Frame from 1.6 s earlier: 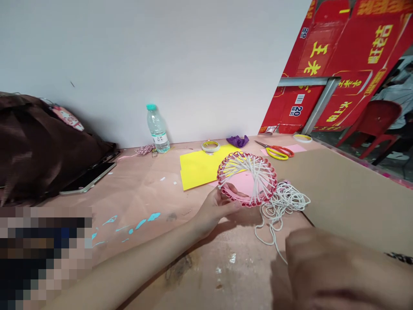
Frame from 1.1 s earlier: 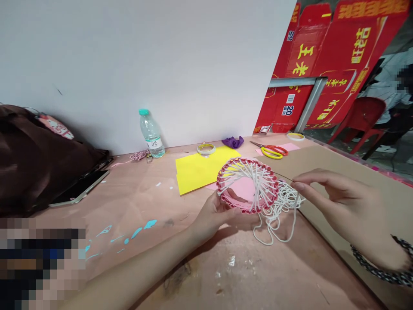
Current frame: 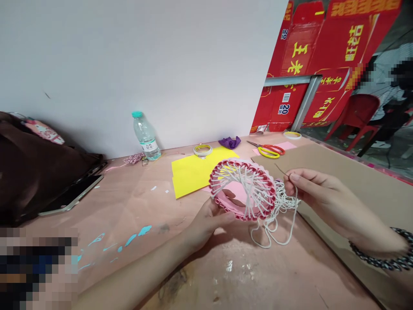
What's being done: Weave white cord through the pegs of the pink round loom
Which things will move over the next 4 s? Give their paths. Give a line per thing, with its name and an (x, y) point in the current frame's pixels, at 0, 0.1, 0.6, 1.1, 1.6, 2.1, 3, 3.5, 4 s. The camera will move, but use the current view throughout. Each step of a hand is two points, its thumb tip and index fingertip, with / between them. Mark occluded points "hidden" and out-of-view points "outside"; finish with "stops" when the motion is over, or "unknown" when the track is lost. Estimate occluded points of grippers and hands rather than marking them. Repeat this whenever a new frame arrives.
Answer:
pink round loom: (243, 189) (243, 189) (244, 191) (255, 203) (252, 204) (252, 195) (216, 171) (228, 171) (234, 174)
white cord: (279, 209) (279, 210) (281, 214) (288, 224) (295, 227) (281, 230) (275, 211) (272, 203) hidden
thin metal needle: (281, 171) (277, 174) (274, 174) (273, 190) (272, 212) hidden hidden hidden hidden
left hand: (236, 217)/(235, 199) (236, 217)/(234, 199) (237, 218)/(235, 201) (240, 228)/(241, 209) (241, 226)/(243, 206) (249, 219)/(247, 200) (222, 190)/(217, 184) (231, 196)/(224, 191) (235, 199)/(227, 193)
right hand: (291, 176)/(289, 189) (287, 178)/(287, 191) (284, 178)/(283, 190) (286, 189)/(281, 190) (288, 191)/(282, 184) (279, 196)/(269, 179) unknown

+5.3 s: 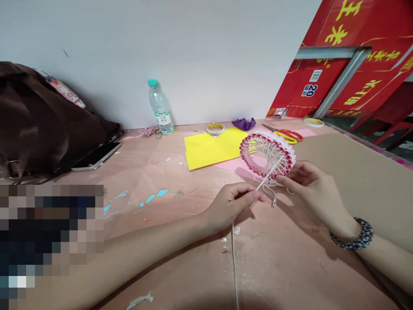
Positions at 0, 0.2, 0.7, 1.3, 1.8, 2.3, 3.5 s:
pink round loom: (267, 156) (264, 158) (265, 158) (255, 169) (248, 153) (233, 145) (232, 147)
white cord: (261, 187) (264, 202) (253, 193) (253, 211) (273, 202) (295, 179) (230, 195)
left hand: (260, 194)/(264, 201) (261, 216)/(262, 218) (261, 199)/(264, 201) (266, 226)/(257, 224) (271, 232)/(270, 236) (246, 181)/(244, 185) (246, 187)/(240, 185)
right hand: (276, 177)/(282, 171) (276, 179)/(280, 176) (278, 174)/(277, 170) (272, 185)/(271, 179) (258, 172)/(259, 167) (243, 163)/(245, 160) (244, 164)/(244, 159)

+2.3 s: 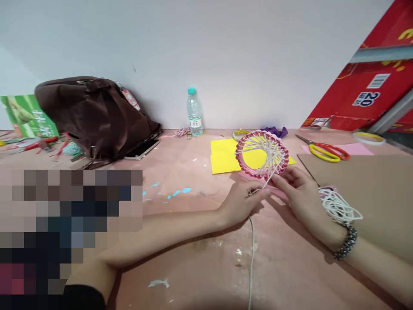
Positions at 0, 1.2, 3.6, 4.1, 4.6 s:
white cord: (337, 205) (252, 205) (263, 243) (264, 234) (257, 213)
left hand: (273, 194)/(269, 198) (272, 201)/(264, 196) (278, 250)/(273, 238) (281, 227)/(278, 224) (272, 206)/(272, 207)

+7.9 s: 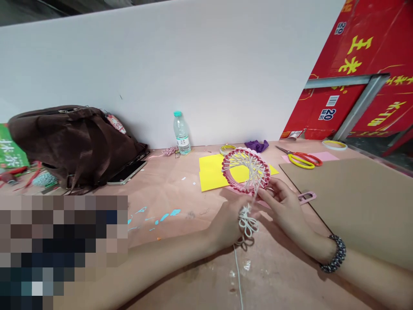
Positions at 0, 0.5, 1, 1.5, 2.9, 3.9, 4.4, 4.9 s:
white cord: (247, 222) (247, 223) (252, 244) (251, 237) (241, 220) (245, 241) (246, 224) (247, 236)
left hand: (260, 221)/(261, 215) (257, 215)/(254, 202) (265, 238)/(266, 229) (263, 234)/(265, 216) (256, 212)/(255, 210) (266, 226)/(261, 226) (259, 216)/(258, 215) unknown

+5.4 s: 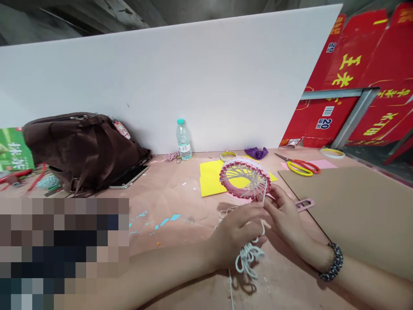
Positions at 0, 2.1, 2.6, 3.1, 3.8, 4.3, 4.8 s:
pink round loom: (245, 178) (246, 173) (250, 175) (252, 175) (261, 191) (262, 194) (270, 201)
white cord: (248, 257) (259, 252) hidden hidden (265, 253) (264, 256) (267, 260)
thin metal needle: hidden hidden hidden hidden (294, 199) (282, 238) (286, 235)
left hand: (264, 240)/(264, 240) (242, 191)/(241, 187) (244, 194)/(242, 190) (245, 195)/(242, 188) (265, 221)/(252, 197) (268, 225)/(253, 199) (273, 233)/(259, 210)
right hand: (258, 194)/(259, 189) outside unknown

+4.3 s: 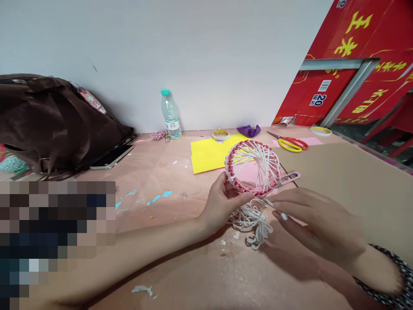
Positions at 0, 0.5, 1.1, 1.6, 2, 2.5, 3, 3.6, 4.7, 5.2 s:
pink round loom: (253, 168) (261, 173) (257, 171) (255, 170) (254, 173) (256, 176) (256, 176) (253, 170) (293, 140) (339, 118)
white cord: (253, 222) (255, 225) (253, 225) (252, 224) (255, 227) (255, 229) (255, 229) (252, 223) (255, 220) (260, 211)
thin metal needle: (270, 205) (275, 203) (274, 215) (271, 209) (270, 205) (266, 208) (264, 207) hidden (251, 186) hidden
left hand: (258, 195)/(244, 174) (262, 202)/(250, 183) (258, 196)/(247, 175) (259, 198)/(247, 179) (261, 204)/(255, 196) (263, 210)/(259, 202) (262, 211)/(258, 201) (255, 196)/(245, 187) (250, 194)/(249, 196) outside
right hand: (282, 211)/(271, 210) (277, 206)/(274, 201) (276, 222)/(263, 211) (279, 232)/(267, 230) (284, 215)/(274, 215) (277, 212)/(268, 213) (277, 214)/(266, 213) (286, 177)/(286, 163) (310, 157)/(305, 165) (347, 140)/(342, 143)

